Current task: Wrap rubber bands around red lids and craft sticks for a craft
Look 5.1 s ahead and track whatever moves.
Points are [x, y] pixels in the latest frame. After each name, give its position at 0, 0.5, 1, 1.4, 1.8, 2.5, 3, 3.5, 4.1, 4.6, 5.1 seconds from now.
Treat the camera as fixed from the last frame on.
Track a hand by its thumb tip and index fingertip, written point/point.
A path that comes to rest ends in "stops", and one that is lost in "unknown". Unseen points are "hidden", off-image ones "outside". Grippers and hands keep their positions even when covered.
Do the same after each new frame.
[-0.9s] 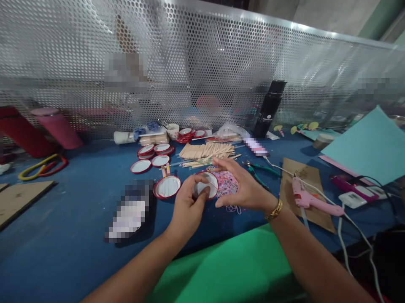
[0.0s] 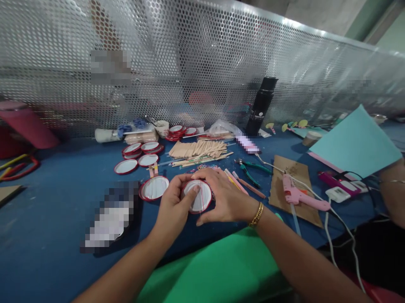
red-rimmed white lid: [197, 196] [198, 197] [195, 197] [195, 197] [193, 196] [187, 189] [188, 190] [187, 191] [195, 197] stops
pink rubber band: [202, 196] [203, 197] [200, 197] [200, 197] [197, 195] [193, 188] [193, 189] [194, 190] hidden hidden hidden
left hand: [200, 185]/[195, 179] [200, 185]/[199, 188] [197, 184]/[196, 186] [195, 185]/[196, 189] [190, 182]/[192, 186] [185, 179]/[188, 177] [185, 179]/[187, 178] [185, 180]/[186, 179] [195, 183]/[197, 184] stops
right hand: [195, 228]/[192, 180] [195, 227]/[193, 179] [194, 226]/[191, 180] [194, 223]/[190, 181] [195, 204]/[195, 181] [197, 204]/[191, 175] [198, 202]/[191, 176] [200, 202]/[190, 177] [205, 184]/[199, 180] stops

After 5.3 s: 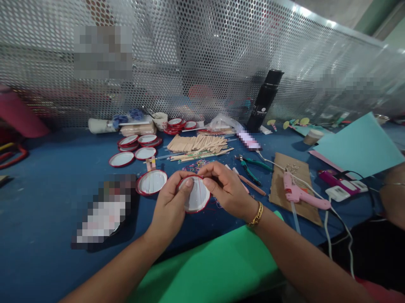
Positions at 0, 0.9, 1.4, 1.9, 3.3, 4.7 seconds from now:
red-rimmed white lid: [195, 194] [193, 190] [200, 182] [200, 186] [202, 186] [186, 178]
left hand: [195, 180]/[197, 181] [195, 177]/[196, 177] [210, 193]/[199, 166] [211, 196]/[203, 169] [208, 198]/[206, 174] [187, 174]/[186, 161]
right hand: [204, 181]/[198, 177] [203, 180]/[197, 173] [210, 171]/[205, 168] [209, 171]/[203, 172] [212, 170]/[206, 172] [215, 172]/[214, 172]

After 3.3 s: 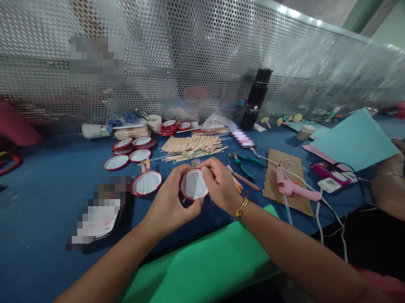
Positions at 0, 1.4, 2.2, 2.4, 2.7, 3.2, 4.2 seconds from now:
red-rimmed white lid: [194, 184] [179, 178] [177, 175] stops
left hand: [200, 196]/[197, 173] [180, 174]/[179, 161] [177, 174]/[179, 171] [178, 175]/[181, 173] [180, 176]/[178, 173] [180, 175]/[175, 170] [182, 176]/[181, 175]
right hand: [204, 168]/[198, 171] [209, 171]/[208, 171] [214, 166]/[210, 165] [209, 172]/[207, 174] [208, 170]/[207, 172] [214, 168]/[211, 170] [203, 174]/[200, 176]

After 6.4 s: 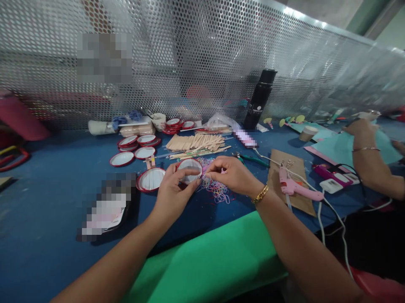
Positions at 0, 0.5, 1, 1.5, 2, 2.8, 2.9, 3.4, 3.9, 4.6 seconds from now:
thin rubber band: [204, 176] [203, 179] [198, 177] [196, 178] [198, 172] hidden hidden hidden hidden hidden
left hand: [198, 179]/[200, 173] [200, 180]/[202, 180] [195, 175]/[195, 179] [191, 174]/[192, 182] [192, 170]/[183, 161] [187, 170]/[185, 174] [187, 169]/[184, 175] [188, 170]/[185, 175] [191, 171]/[188, 175] [195, 170]/[191, 176]
right hand: [208, 174]/[208, 177] [205, 180]/[207, 183] [201, 177]/[205, 176] [208, 176]/[206, 179] [199, 195]/[200, 149] [214, 165]/[209, 159] [215, 166]/[212, 167] [211, 167]/[209, 170] [212, 171]/[213, 173] [211, 165]/[212, 168]

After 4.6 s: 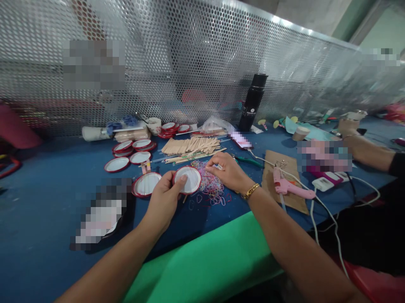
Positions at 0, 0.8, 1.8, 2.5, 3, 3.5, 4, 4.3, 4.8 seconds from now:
red-rimmed white lid: [187, 180] [187, 180] [185, 183] [184, 179] [193, 179] [192, 181] [196, 185] stops
thin rubber band: hidden hidden [208, 171] [193, 181] [196, 176] [190, 182] [194, 185] [200, 184] [200, 184]
left hand: [190, 174]/[186, 180] [189, 174]/[186, 180] [183, 184]/[189, 184] [187, 179]/[187, 184] [193, 178]/[191, 176] stops
right hand: [206, 168]/[207, 171] [216, 174]/[216, 175] [210, 174]/[212, 177] [195, 187]/[200, 189] [197, 186]/[192, 158] [189, 214]/[184, 165] [189, 213]/[185, 171] stops

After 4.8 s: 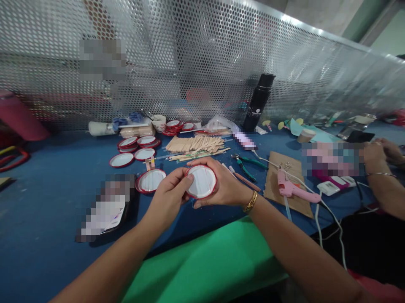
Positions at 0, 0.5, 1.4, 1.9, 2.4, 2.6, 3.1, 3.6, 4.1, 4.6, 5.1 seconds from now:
red-rimmed white lid: [201, 182] [200, 180] [194, 176] [193, 172] [193, 172] [193, 172] [193, 173] [193, 173] [192, 171] [192, 171] [189, 169]
left hand: [198, 176]/[194, 180] [197, 175]/[194, 180] [192, 174]/[187, 178] [190, 173]/[186, 174] [190, 173]/[187, 174] [189, 173]/[186, 174] [189, 173]/[187, 173] [192, 173]/[188, 173] [190, 172]/[185, 172] [191, 173]/[186, 173] [187, 171]/[183, 170]
right hand: [193, 212]/[191, 166] [191, 208]/[191, 166] [202, 167]/[200, 167] [218, 163]/[218, 166] [225, 166]/[226, 170] [229, 164]/[229, 168] [228, 167]/[224, 167] [228, 167]/[225, 169] [229, 166]/[226, 169] [228, 164]/[226, 168] [228, 163]/[226, 165]

